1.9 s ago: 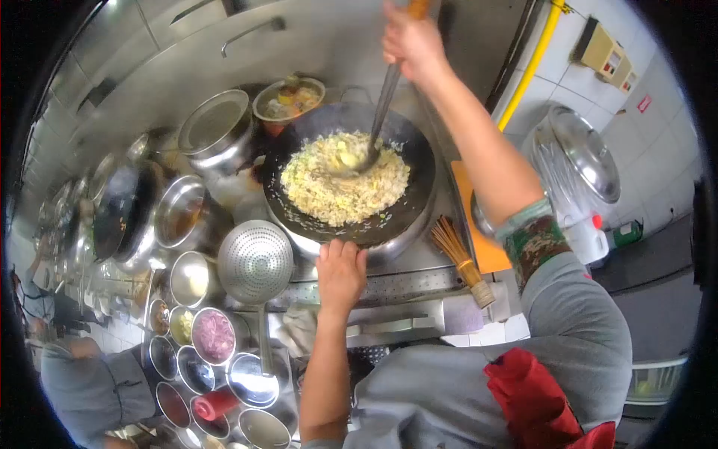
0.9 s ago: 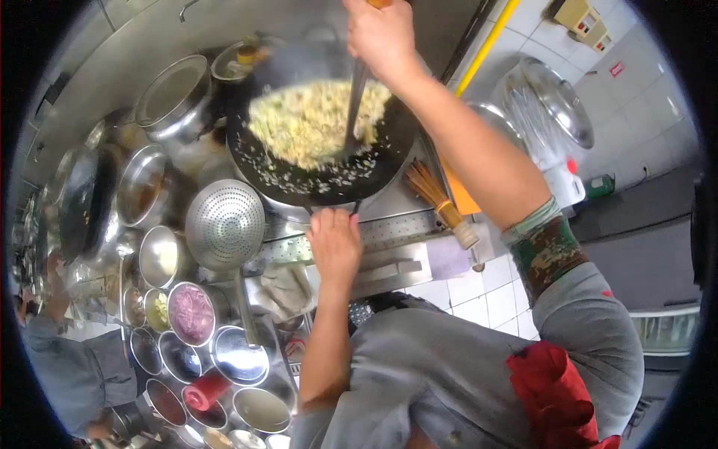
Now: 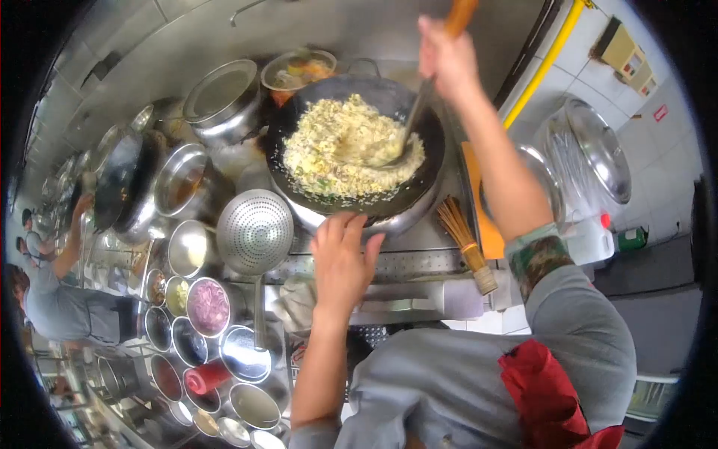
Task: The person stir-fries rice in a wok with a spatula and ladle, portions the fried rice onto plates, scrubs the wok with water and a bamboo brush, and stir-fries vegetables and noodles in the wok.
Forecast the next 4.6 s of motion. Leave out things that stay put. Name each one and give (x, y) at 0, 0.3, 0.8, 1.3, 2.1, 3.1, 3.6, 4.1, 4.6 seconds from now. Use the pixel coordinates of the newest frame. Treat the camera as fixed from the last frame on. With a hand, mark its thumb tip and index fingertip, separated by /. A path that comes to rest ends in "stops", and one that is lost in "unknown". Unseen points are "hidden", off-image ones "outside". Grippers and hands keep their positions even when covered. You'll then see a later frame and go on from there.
black wok: (356, 147) (357, 174) (361, 161) (355, 145) (358, 163) (355, 142) (356, 146) (360, 181) (360, 176)
steel ladle with wooden handle: (424, 95) (427, 118) (387, 121) (417, 83) (403, 111) (434, 91) (409, 106) (422, 104) (410, 118)
left hand: (374, 240)/(362, 222) (387, 254)/(374, 252) (370, 256)/(362, 253) (363, 228)/(354, 225) (380, 245)/(372, 248) (367, 227)/(358, 225) (371, 236)/(360, 226) (368, 292)/(361, 291) (366, 277)/(356, 277)
right hand: (418, 15)/(430, 33) outside/(431, 13) (383, 13)/(393, 40) outside/(458, 14) outside/(393, 18) outside/(458, 29) (424, 30)/(432, 45) (445, 7)/(448, 26) (420, 30)/(430, 53)

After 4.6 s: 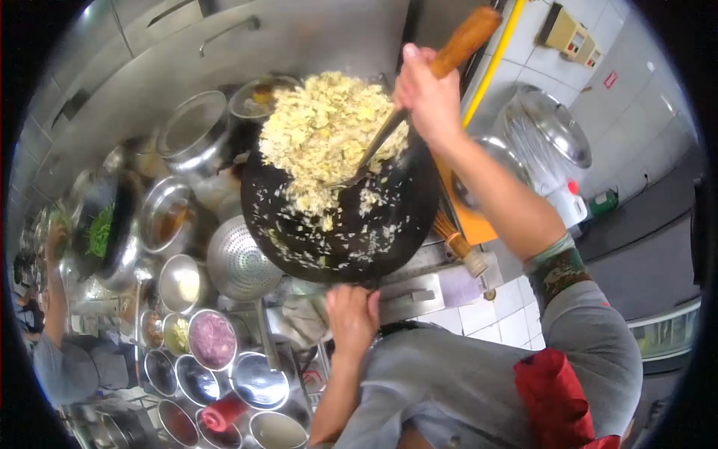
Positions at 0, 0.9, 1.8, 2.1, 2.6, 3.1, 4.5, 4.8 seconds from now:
black wok: (341, 189) (330, 163) (330, 163) (330, 162) (336, 177) (342, 192) (333, 169) (333, 186)
steel ladle with wooden handle: (395, 120) (357, 91) (386, 189) (392, 187) (435, 181) (442, 189) (417, 182) (443, 202)
off-white cloth: (304, 319) (304, 319) (328, 254) (329, 235) (350, 267) (355, 291) (354, 267) (358, 258)
left hand: (369, 277)/(360, 277) (293, 329)/(279, 330) (294, 239)/(325, 242) (326, 214)/(334, 219) (346, 243)/(352, 242) (357, 276)/(360, 273) (354, 261)/(356, 255) (351, 246)/(359, 249)
right hand: (398, 46)/(406, 64) (343, 21)/(353, 34) (422, 211)/(410, 207) (457, 215)/(435, 187) (499, 207)/(477, 188) (507, 219)/(488, 199) (475, 210)/(455, 189) (514, 224)/(494, 205)

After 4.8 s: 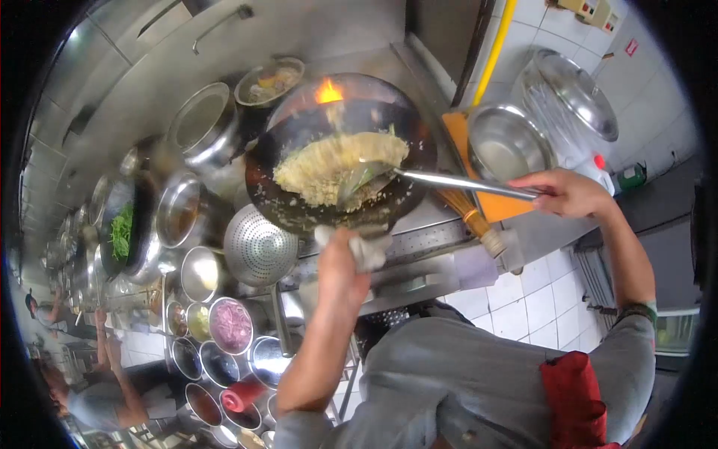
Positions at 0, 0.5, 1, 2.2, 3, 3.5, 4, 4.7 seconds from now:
black wok: (337, 168) (338, 156) (338, 139) (344, 176) (337, 144) (340, 178) (337, 144) (345, 153)
steel ladle with wooden handle: (451, 182) (465, 134) (427, 165) (433, 148) (427, 156) (429, 145) (378, 159) (424, 172)
off-white cloth: (358, 247) (350, 247) (347, 222) (369, 291) (353, 224) (374, 287) (355, 221) (370, 239)
left hand: (351, 234)/(361, 236) (342, 232)/(359, 229) (341, 208)/(352, 205) (361, 267)/(367, 257) (349, 213)/(364, 209) (366, 266)/(375, 258) (349, 210)/(354, 205) (365, 230)/(370, 229)
right hand: (531, 208)/(509, 185) (519, 176)/(491, 159) (459, 184)/(448, 177) (488, 186)/(471, 158) (474, 177)/(460, 162) (490, 183)/(472, 155) (402, 178)/(394, 167) (492, 191)/(465, 170)

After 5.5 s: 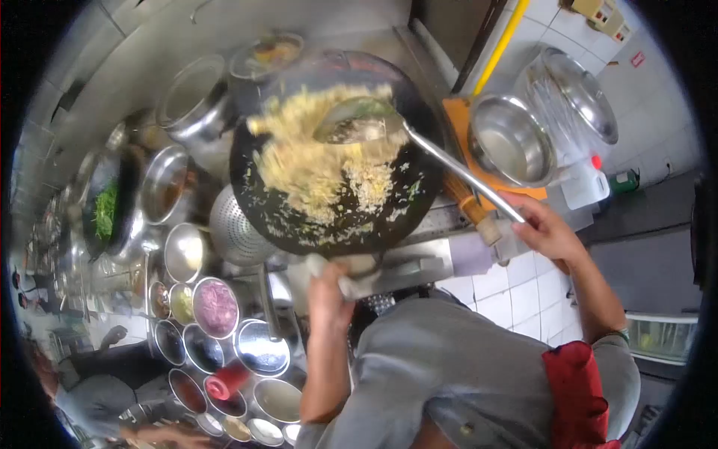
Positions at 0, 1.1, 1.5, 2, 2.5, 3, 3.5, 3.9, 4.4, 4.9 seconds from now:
black wok: (337, 163) (337, 172) (310, 272) (341, 232) (327, 230) (327, 212) (330, 244) (341, 224) (366, 232) (373, 237)
steel ladle with wooden handle: (449, 163) (434, 170) (422, 215) (411, 145) (376, 142) (235, 84) (189, 144) (311, 167) (307, 141) (371, 181)
off-white cloth: (346, 276) (377, 278) (378, 369) (430, 305) (417, 268) (436, 250) (455, 237) (431, 205) (441, 206) (438, 226)
left hand: (344, 273)/(349, 259) (369, 274)/(377, 260) (367, 368)/(359, 342) (432, 313)/(415, 300) (412, 268)/(397, 258) (428, 257)/(412, 250) (450, 252)/(442, 250) (427, 219)/(417, 219) (441, 211)/(425, 218) (434, 230)/(422, 233)
right hand: (512, 226)/(500, 193) (473, 202)/(469, 205) (499, 244)/(484, 245) (465, 158)/(459, 167) (396, 130)/(401, 142) (246, 79)/(250, 88) (216, 143)/(210, 140) (345, 126)/(337, 128) (353, 117)/(347, 118) (385, 158)/(387, 159)

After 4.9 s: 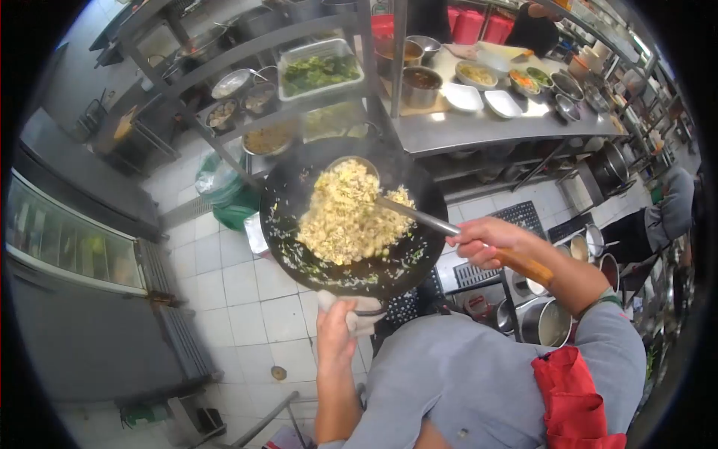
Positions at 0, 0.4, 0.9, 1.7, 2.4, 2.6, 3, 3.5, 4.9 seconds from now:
black wok: (353, 219) (389, 195) (446, 140) (400, 175) (323, 156) (325, 146) (376, 202) (454, 165) (369, 147)
steel ladle with wooden handle: (424, 219) (463, 190) (516, 123) (498, 97) (482, 96) (467, 151) (456, 206) (520, 188) (468, 168)
off-white cloth: (355, 311) (383, 294) (431, 224) (391, 289) (358, 296) (366, 294) (368, 304) (430, 249) (360, 269)
left hand: (349, 302)/(351, 289) (379, 284)/(379, 268) (426, 208)/(434, 208) (378, 267)/(377, 268) (347, 288)/(338, 258) (362, 285)/(330, 249) (361, 292)/(361, 277) (431, 235)/(434, 226) (335, 243)/(342, 238)
right hand: (455, 242)/(454, 245) (485, 221)/(485, 226) (530, 138)/(531, 142) (513, 157)/(517, 150) (519, 173)/(521, 168) (505, 199)/(505, 196) (485, 252)/(488, 253) (531, 217)/(544, 224) (517, 222)/(513, 209)

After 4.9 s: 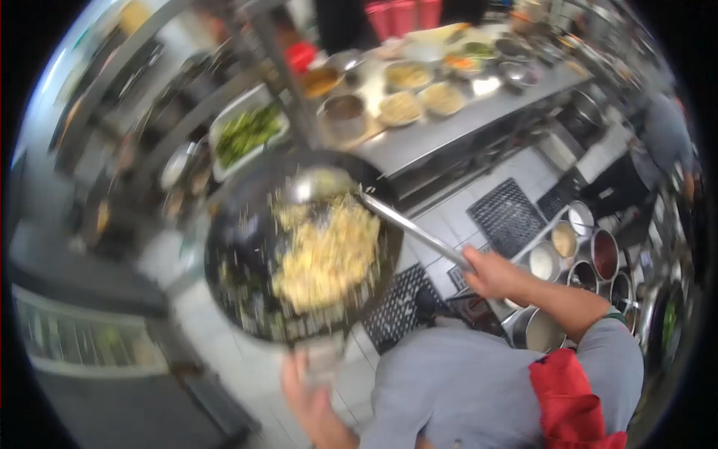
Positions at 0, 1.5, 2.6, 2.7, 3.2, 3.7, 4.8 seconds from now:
black wok: (304, 245) (374, 227) (374, 221) (373, 222) (251, 257) (257, 321) (297, 297)
steel ladle with wooden handle: (409, 228) (451, 227) (436, 87) (438, 82) (343, 232) (337, 298) (478, 116)
off-white cloth: (322, 357) (380, 317) (377, 323) (369, 326) (293, 326) (327, 400) hidden
left hand: (295, 343)/(303, 333) (373, 307)/(381, 299) (368, 316)/(371, 308) (359, 320)/(363, 310) (281, 326)/(287, 316) (325, 393)/(297, 383) (302, 374)/(316, 371)
right hand: (468, 271)/(464, 257) (467, 247)/(480, 250) (450, 110)/(450, 105) (456, 117)/(457, 109) (408, 283)/(404, 269) (381, 328)/(383, 317) (478, 152)/(480, 150)

